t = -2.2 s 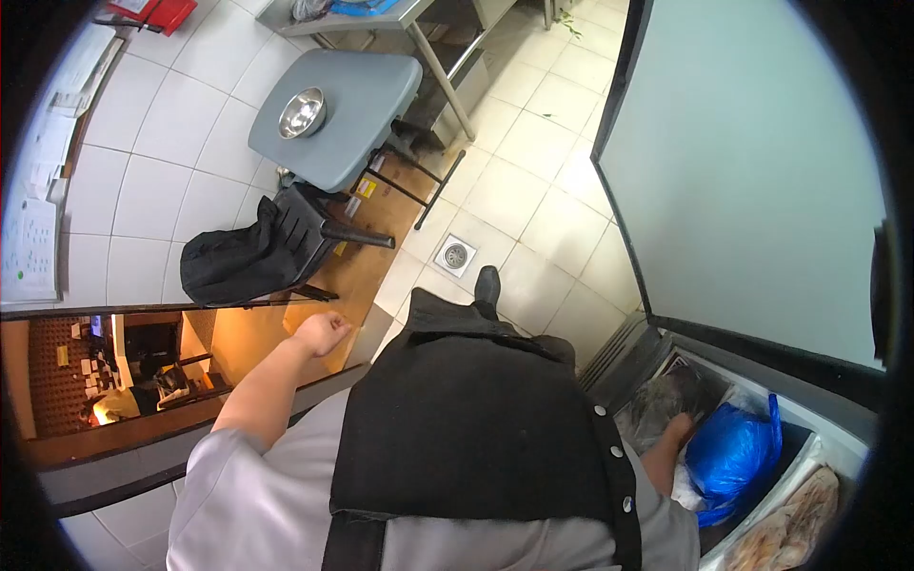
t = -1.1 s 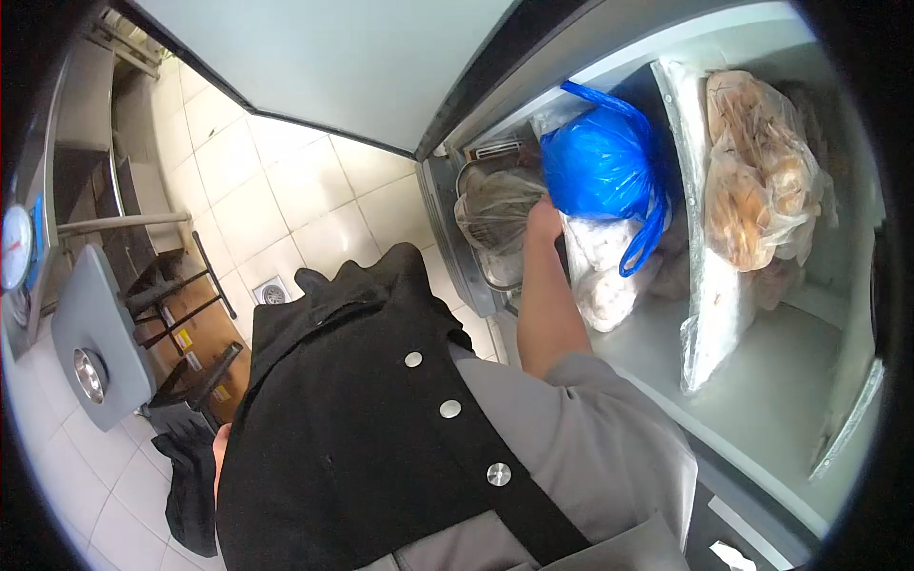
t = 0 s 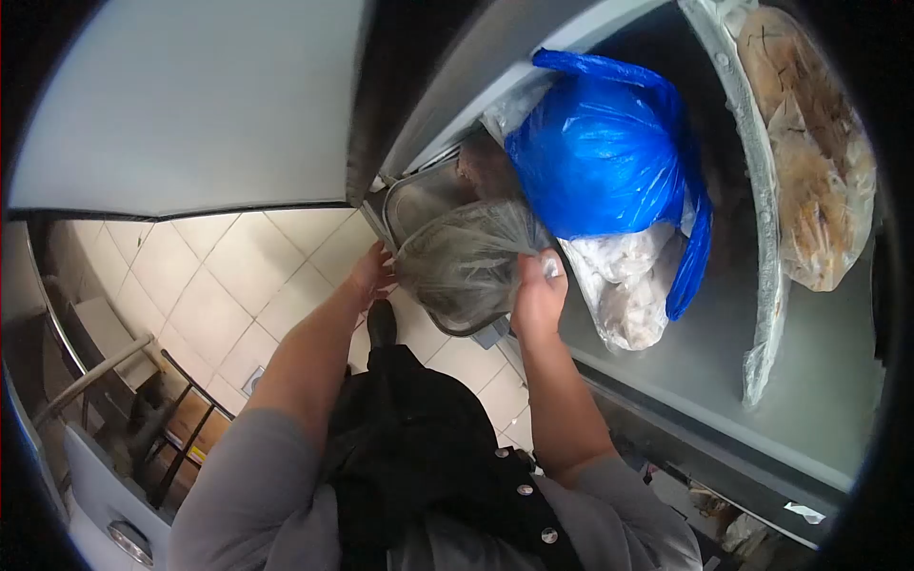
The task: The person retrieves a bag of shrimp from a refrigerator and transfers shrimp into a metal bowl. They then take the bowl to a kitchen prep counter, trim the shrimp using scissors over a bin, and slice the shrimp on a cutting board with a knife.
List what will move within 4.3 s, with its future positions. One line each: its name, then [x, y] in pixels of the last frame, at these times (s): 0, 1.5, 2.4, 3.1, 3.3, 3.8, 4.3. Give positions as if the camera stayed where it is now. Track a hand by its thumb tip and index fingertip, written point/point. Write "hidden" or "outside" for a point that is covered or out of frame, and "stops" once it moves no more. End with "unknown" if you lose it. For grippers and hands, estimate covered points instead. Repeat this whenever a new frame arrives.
clear plastic bag of shrimp: [464, 261] [518, 375] [316, 486] hidden outside [116, 566] [119, 552]
rectangular metal tray: [450, 240] [489, 226] hidden hidden hidden hidden hidden
left hand: [384, 240]/[392, 255] [449, 259]/[455, 267] outside outside outside unknown
right hand: [524, 259]/[530, 268] [575, 416]/[579, 419] [356, 476]/[383, 496] unknown

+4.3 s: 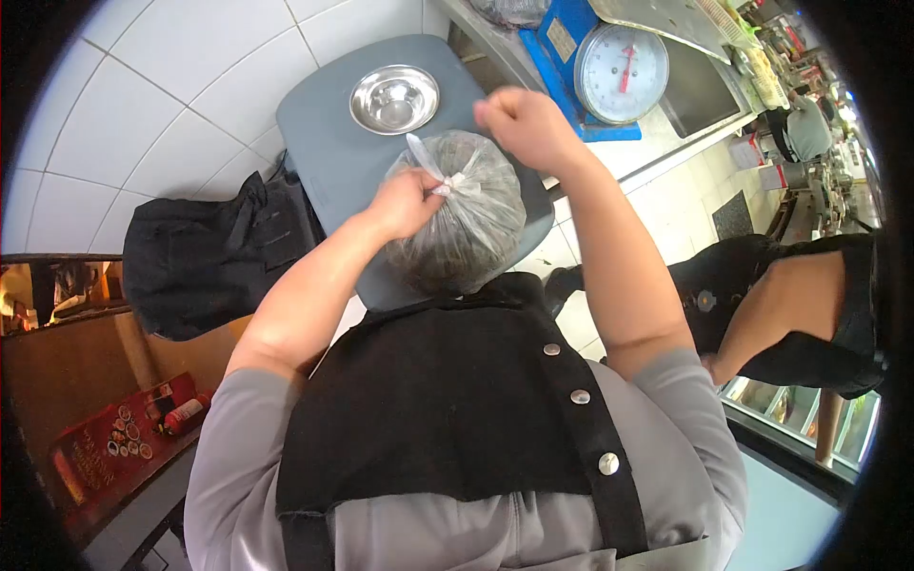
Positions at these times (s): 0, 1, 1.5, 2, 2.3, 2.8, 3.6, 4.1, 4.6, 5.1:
clear plastic bag of shrimp: [457, 217] [448, 225] [442, 195] [414, 202] [413, 203] [427, 202] [429, 193] [417, 184] [420, 184] [425, 184]
left hand: [440, 201]/[444, 192] [439, 159]/[440, 150] [315, 152]/[322, 163] [291, 140]/[314, 143] [268, 183]/[289, 183] [398, 230]/[393, 190] [387, 204]/[380, 179] [336, 147]/[332, 131] [332, 142]/[329, 127] [401, 131]/[408, 128]
right hand: [474, 113]/[490, 127] [481, 184]/[483, 181] [521, 191]/[536, 200] [422, 170]/[418, 159] [476, 237]/[478, 198] [505, 238]/[503, 213] [452, 138]/[451, 131] [419, 136]/[413, 134] [418, 134]/[408, 134] [443, 107]/[415, 87]

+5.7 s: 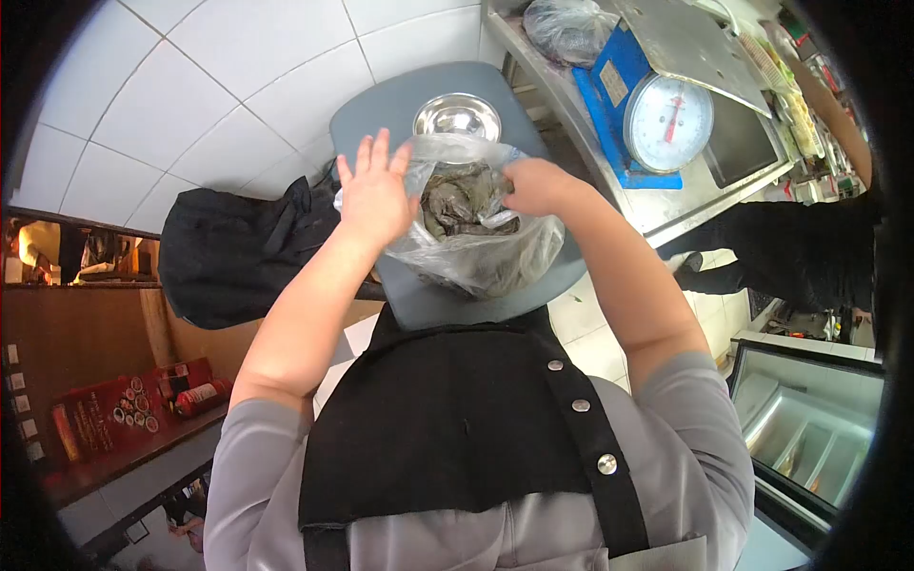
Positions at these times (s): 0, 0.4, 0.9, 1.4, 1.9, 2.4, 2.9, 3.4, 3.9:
clear plastic bag of shrimp: [474, 217] [463, 215] [466, 223] [451, 221] [467, 218] [470, 216] [468, 237] stops
raw gray shrimp: hidden hidden hidden hidden hidden hidden hidden [434, 232] [425, 215]
left hand: [412, 190]/[403, 140] [392, 167]/[385, 169] [371, 181]/[363, 159] [401, 245]/[396, 236] [405, 212]/[397, 191] [418, 242]/[418, 216] [420, 281]/[406, 280] [432, 247]/[422, 232] [404, 211]/[422, 205]
right hand: [511, 200]/[510, 187] [471, 172]/[467, 174] [457, 170]/[451, 169] [455, 176]/[452, 172] [471, 179]/[463, 166] [487, 230]/[489, 225] [510, 317]/[536, 314] [500, 259]/[504, 254] [452, 225]/[435, 208]

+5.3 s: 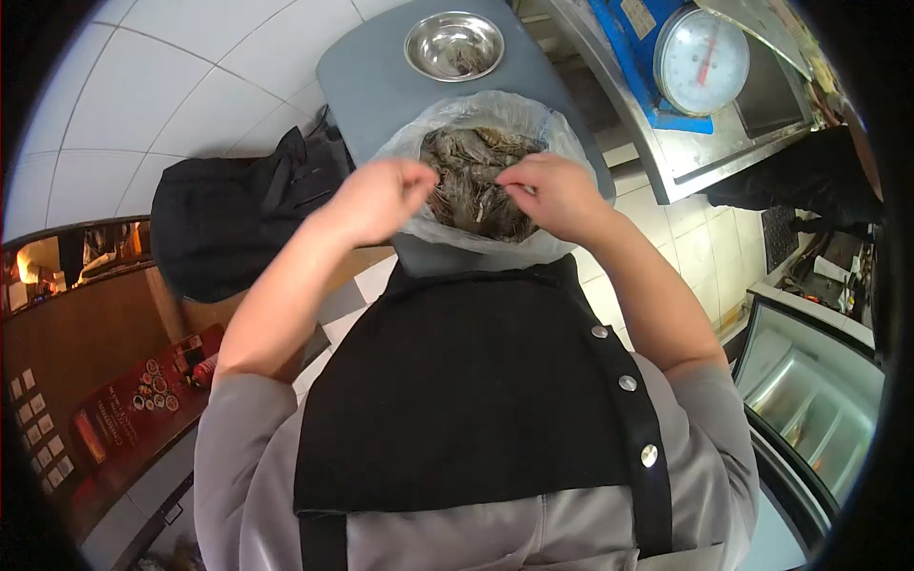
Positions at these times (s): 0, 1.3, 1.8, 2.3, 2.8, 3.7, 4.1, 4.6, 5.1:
raw gray shrimp: hidden [347, 164] [334, 181] [420, 152] [448, 166] [448, 155] [450, 167] [451, 179] [453, 189]
left hand: [426, 187]/[430, 186] [335, 177]/[339, 161] [318, 191]/[323, 181] [410, 167]/[410, 150] [475, 240]/[466, 217] [439, 184]/[452, 172] [436, 167]/[430, 161] [463, 214]/[448, 207] [451, 203]/[452, 199]
right hand: [514, 190]/[509, 181] [469, 186]/[458, 180] [477, 206]/[457, 197] [499, 152]/[494, 151] [558, 236]/[558, 216] [517, 170]/[493, 156] [507, 151]/[495, 129] [542, 193]/[534, 179] [536, 196]/[524, 179]

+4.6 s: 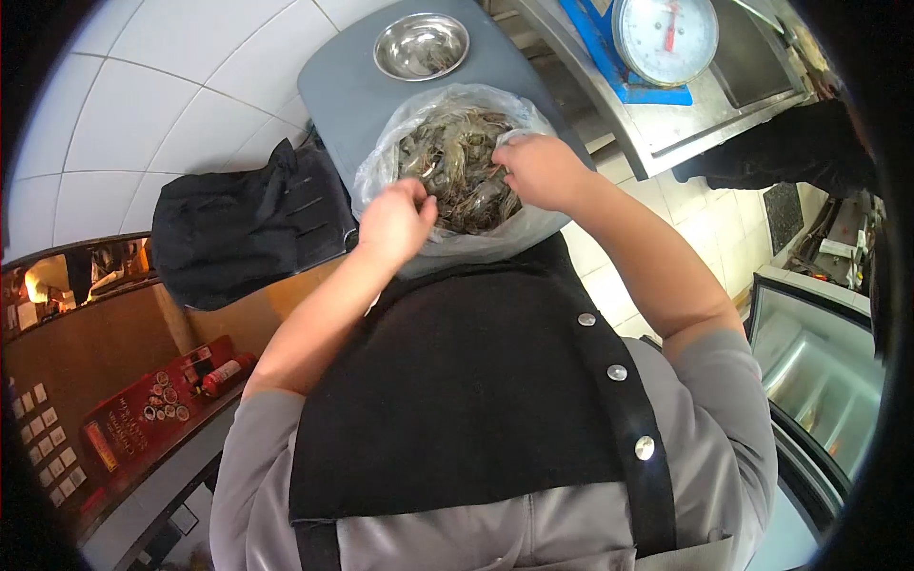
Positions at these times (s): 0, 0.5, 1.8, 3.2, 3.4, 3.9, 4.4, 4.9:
raw gray shrimp: [421, 174] [427, 185] [414, 61] stops
left hand: [433, 206]/[420, 201] [420, 196]/[423, 192] [380, 57]/[381, 55] [403, 183]/[404, 172] [433, 180]/[442, 155] [444, 189]/[427, 164] [413, 178]/[402, 169] [458, 232]/[444, 229]
right hand: [511, 178]/[503, 166] [505, 182]/[492, 167] [519, 188]/[509, 174] [481, 197]/[484, 180] [470, 175]/[472, 175] [454, 144]/[449, 157] [509, 212]/[504, 190] [515, 224]/[537, 220]

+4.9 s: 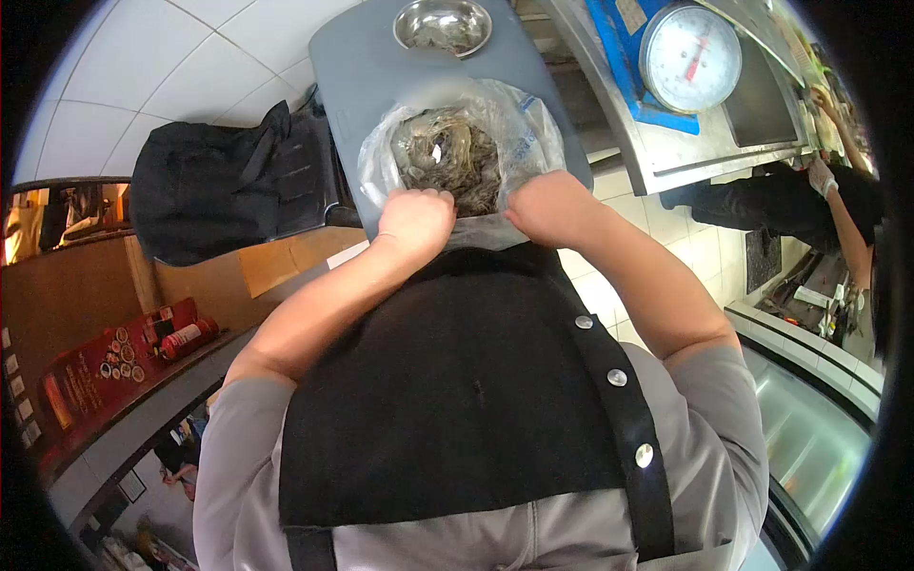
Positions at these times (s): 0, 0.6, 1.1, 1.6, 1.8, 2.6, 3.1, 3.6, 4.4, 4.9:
clear plastic bag of shrimp: [460, 160] [474, 160] [469, 162] [450, 159] [451, 148] [441, 153] [451, 153] [453, 149] [444, 147] [456, 146]
left hand: [449, 217]/[435, 212] [456, 193]/[446, 175] [378, 132]/[342, 112] [366, 188]/[370, 187] [359, 172]/[369, 175] [362, 152]/[373, 150] [383, 154]/[392, 150] [382, 152]/[390, 157] [375, 145]/[391, 143] [378, 149]/[389, 145]
right hand: [510, 217]/[532, 217] [533, 204]/[537, 200] [513, 217]/[510, 199] [490, 205]/[488, 192] [449, 187]/[445, 177] [419, 159]/[420, 150] [433, 149]/[434, 141] [412, 171]/[402, 142] [412, 136]/[418, 128] [395, 163]/[400, 140]

